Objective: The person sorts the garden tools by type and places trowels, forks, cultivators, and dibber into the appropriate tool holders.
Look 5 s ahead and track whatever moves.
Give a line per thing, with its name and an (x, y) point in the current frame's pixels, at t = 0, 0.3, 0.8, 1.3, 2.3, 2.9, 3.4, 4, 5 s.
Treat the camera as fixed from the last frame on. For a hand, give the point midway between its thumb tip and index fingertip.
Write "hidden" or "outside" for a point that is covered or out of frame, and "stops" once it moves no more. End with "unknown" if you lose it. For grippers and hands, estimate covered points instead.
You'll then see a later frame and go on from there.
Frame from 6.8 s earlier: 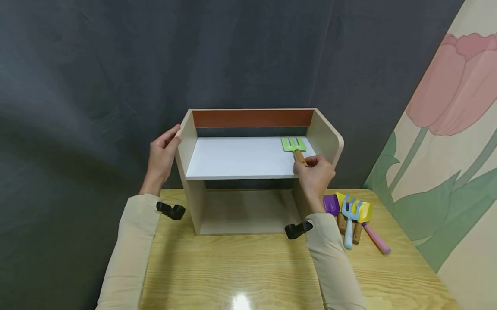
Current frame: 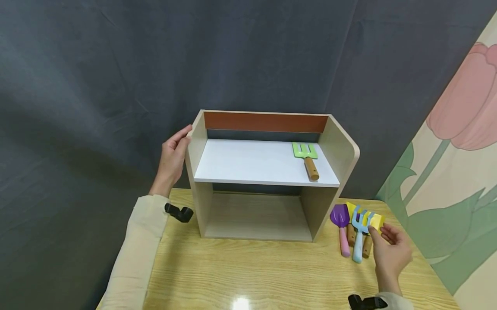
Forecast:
right hand: (383, 226) (379, 230) (375, 235) (374, 242) (369, 253) (364, 253) (364, 252) (365, 252) (370, 250)

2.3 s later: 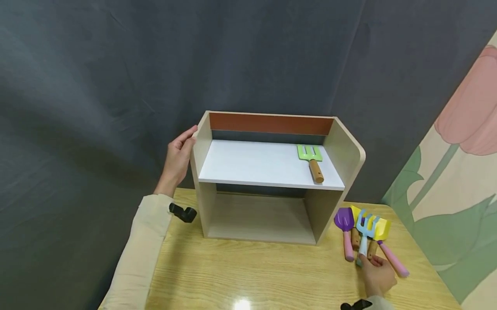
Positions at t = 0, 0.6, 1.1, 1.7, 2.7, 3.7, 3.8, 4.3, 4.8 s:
light blue hand cultivator: (364, 239) (364, 238) (364, 238) (365, 238) (366, 237) (369, 235) (370, 234) (374, 232) (377, 230)
right hand: (374, 257) (369, 257) (369, 256) (369, 256) (374, 255) (381, 249) (383, 248) (386, 245) (387, 245)

